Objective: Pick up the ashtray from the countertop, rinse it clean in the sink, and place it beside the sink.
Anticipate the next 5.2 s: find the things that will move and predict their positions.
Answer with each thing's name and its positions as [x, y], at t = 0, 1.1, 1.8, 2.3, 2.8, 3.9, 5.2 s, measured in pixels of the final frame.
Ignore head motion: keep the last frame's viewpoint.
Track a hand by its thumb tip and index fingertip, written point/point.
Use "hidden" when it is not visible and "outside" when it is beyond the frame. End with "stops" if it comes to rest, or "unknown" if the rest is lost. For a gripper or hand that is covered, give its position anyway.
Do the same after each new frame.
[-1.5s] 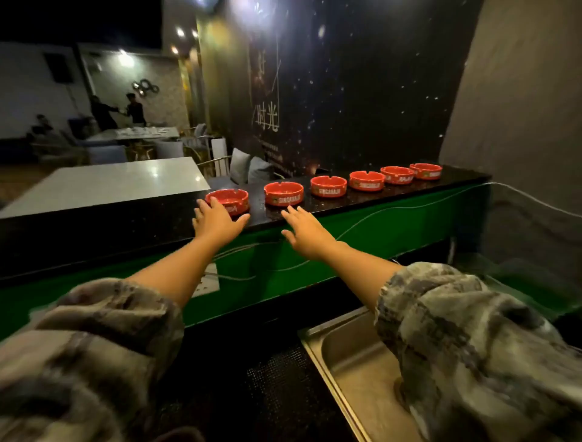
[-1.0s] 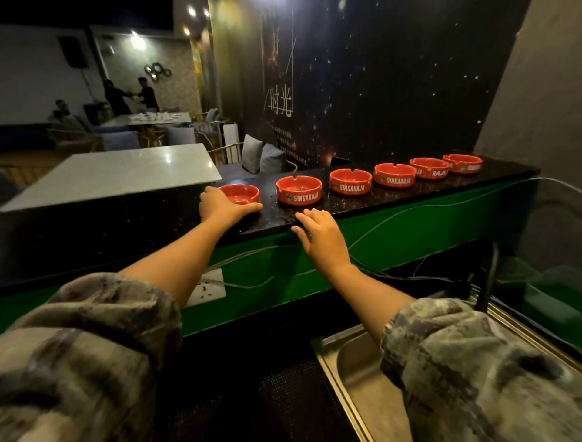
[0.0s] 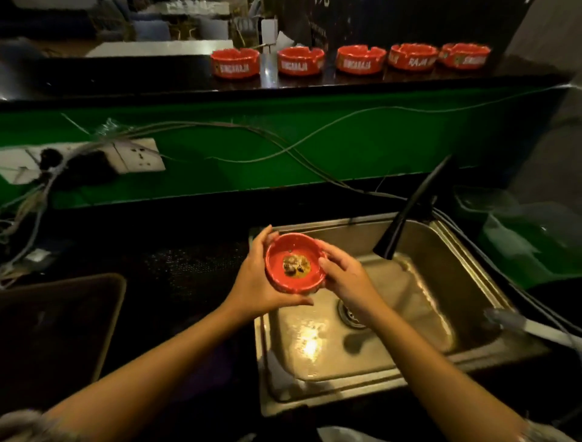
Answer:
red ashtray: [296, 263] [376, 268] [375, 274] [366, 273] [375, 279] [378, 277] [370, 270]
black faucet handle: [424, 211] [434, 202] [426, 207] stops
left hand: [312, 304]/[278, 229] [396, 288]/[361, 252] [395, 298]/[361, 261] [373, 299]/[346, 260] [382, 305]/[357, 272] [389, 303]/[362, 265] [376, 292]/[356, 253]
right hand: [318, 261]/[311, 244] [421, 203]/[420, 201] [388, 288]/[384, 262] [374, 297]/[368, 263] [387, 299]/[375, 265] [390, 297]/[377, 260] [380, 297]/[373, 259]

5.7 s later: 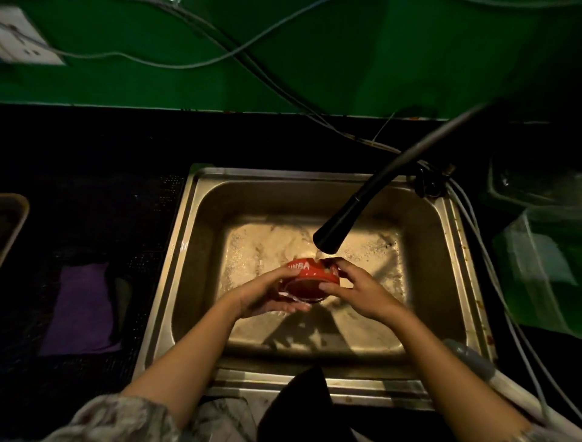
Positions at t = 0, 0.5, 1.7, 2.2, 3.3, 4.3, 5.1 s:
red ashtray: [311, 279] [314, 276] [311, 264] [311, 265] [304, 272] [296, 293] [238, 294]
left hand: [306, 277]/[305, 277] [317, 311]/[306, 256] [314, 302]/[296, 244] [306, 297]/[303, 237] [297, 308]/[297, 249] [291, 320]/[291, 256] [234, 311]/[229, 268]
right hand: [318, 284]/[317, 263] [326, 262]/[323, 258] [322, 296]/[318, 246] [312, 302]/[319, 251] [310, 311]/[311, 260] [289, 326]/[308, 266] [240, 322]/[243, 306]

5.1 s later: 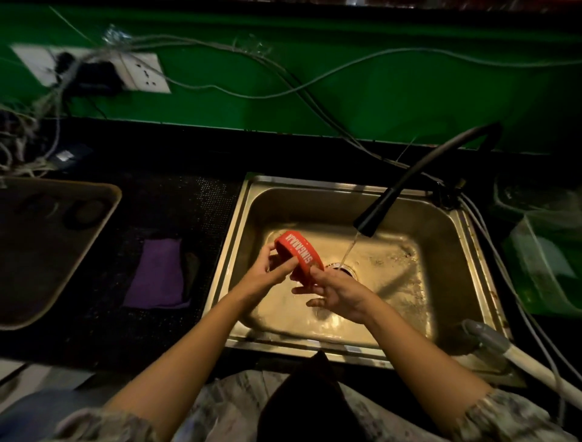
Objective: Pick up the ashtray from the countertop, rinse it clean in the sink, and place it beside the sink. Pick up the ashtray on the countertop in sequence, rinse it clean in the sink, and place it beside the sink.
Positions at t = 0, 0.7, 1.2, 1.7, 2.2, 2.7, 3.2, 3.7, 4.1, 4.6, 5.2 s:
red ashtray: [299, 257] [172, 201] [164, 173] [159, 179] stops
red ashtray: hidden outside outside outside outside outside [274, 188] [335, 274] [345, 256] [347, 248] [344, 241]
left hand: [300, 263]/[286, 245] [193, 198]/[165, 180] [180, 184]/[160, 158] [208, 12]/outside outside [224, 19]/outside [258, 224]/[275, 154] [321, 300]/[326, 257] [339, 284]/[333, 243] [344, 272]/[335, 229] [347, 266]/[330, 226]
right hand: [303, 273]/[297, 273] [221, 234]/[242, 222] [214, 172]/[230, 166] [254, 37]/[269, 7] [271, 19]/[283, 1] outside [279, 197]/[298, 173] [333, 302]/[345, 265] [342, 278]/[357, 244] [342, 276]/[354, 238] [345, 266]/[352, 232]

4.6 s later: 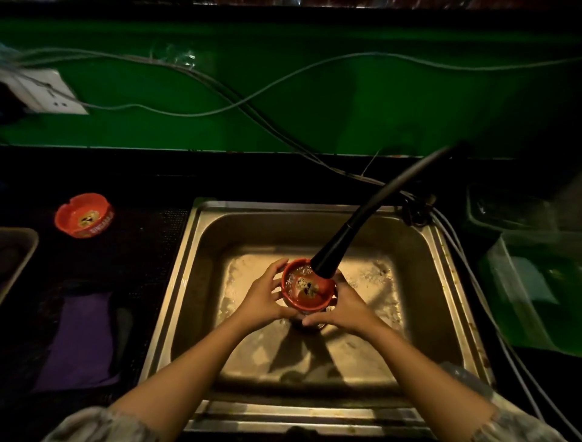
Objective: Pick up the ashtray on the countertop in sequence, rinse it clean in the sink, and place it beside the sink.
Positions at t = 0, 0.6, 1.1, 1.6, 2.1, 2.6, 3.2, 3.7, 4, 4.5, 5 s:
red ashtray: [307, 285] [304, 277] [304, 297] [316, 286] [297, 297] [308, 286] [315, 293] [303, 283] [301, 299] [315, 286] [309, 310]
left hand: [304, 317]/[292, 264] [306, 310]/[287, 261] [301, 332]/[291, 278] [318, 310]/[304, 260] [290, 331]/[285, 275] [310, 320]/[293, 269] [313, 328]/[299, 277] [297, 314]/[290, 257] [293, 327]/[288, 281] [318, 318]/[302, 264] [293, 291]/[310, 317]
right hand: [301, 325]/[316, 271] [303, 311]/[313, 264] [305, 329]/[310, 280] [312, 318]/[326, 267] [295, 326]/[306, 278] [311, 320]/[318, 270] [321, 322]/[320, 273] [297, 321]/[314, 267] [303, 330]/[310, 284] [319, 317]/[326, 266] [313, 308]/[313, 293]

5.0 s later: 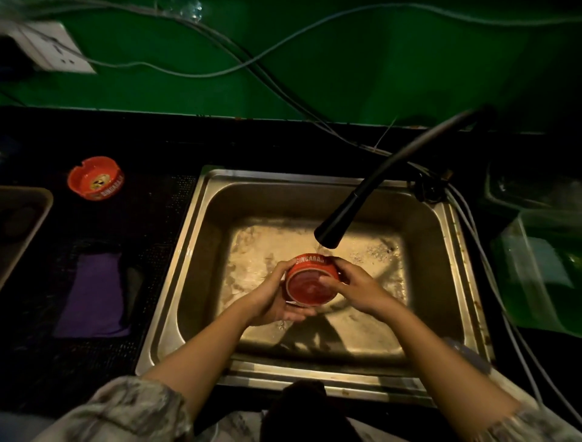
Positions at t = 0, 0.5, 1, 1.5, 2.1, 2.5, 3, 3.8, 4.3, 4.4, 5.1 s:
red ashtray: [312, 280] [317, 269] [314, 259] [310, 269] [303, 266] [306, 266] [287, 286] [212, 271] [150, 189] [152, 182] [150, 178]
left hand: [297, 260]/[313, 287] [318, 306]/[310, 253] [311, 291]/[307, 234] [319, 306]/[299, 252] [299, 298]/[295, 245] [314, 300]/[294, 247] [276, 322]/[281, 255] [212, 287]/[205, 242] [163, 209]/[152, 163] [166, 200]/[154, 156] outside
right hand: [316, 278]/[317, 263] [325, 254]/[325, 250] [315, 296]/[323, 242] [315, 300]/[315, 247] [308, 301]/[310, 256] [310, 297]/[312, 250] [280, 327]/[299, 263] [216, 303]/[228, 271] [203, 247]/[224, 225] [196, 235]/[216, 215] outside

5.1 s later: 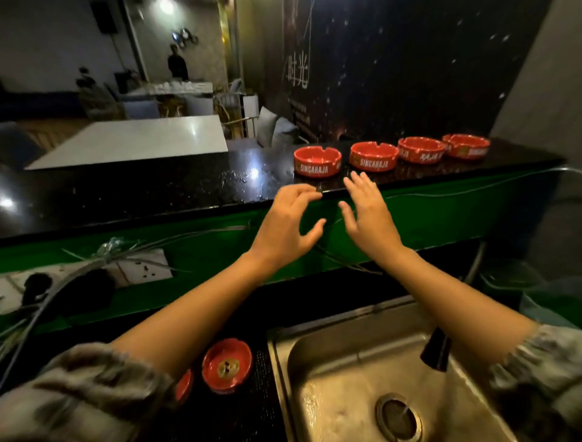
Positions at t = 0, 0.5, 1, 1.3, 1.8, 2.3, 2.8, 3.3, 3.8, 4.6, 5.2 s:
red ashtray: [317, 161] [320, 161] [340, 194] [358, 321] [412, 430] [439, 404] [415, 405] [430, 389] [414, 403] [416, 388] [430, 406]
left hand: [320, 221]/[315, 194] [341, 170]/[292, 148] [358, 218]/[322, 174] [383, 366]/[336, 287] outside/[387, 405] outside/[414, 392] outside/[390, 387] [456, 421]/[406, 377] outside/[387, 384] [434, 415]/[395, 367] outside/[407, 395]
right hand: [342, 203]/[347, 179] [346, 198]/[353, 184] [368, 201]/[357, 194] [387, 316]/[374, 305] outside/[414, 410] [475, 431]/[434, 377] [446, 441]/[413, 382] [460, 414]/[418, 360] [446, 435]/[410, 383] [441, 425]/[415, 370] [464, 436]/[421, 380]

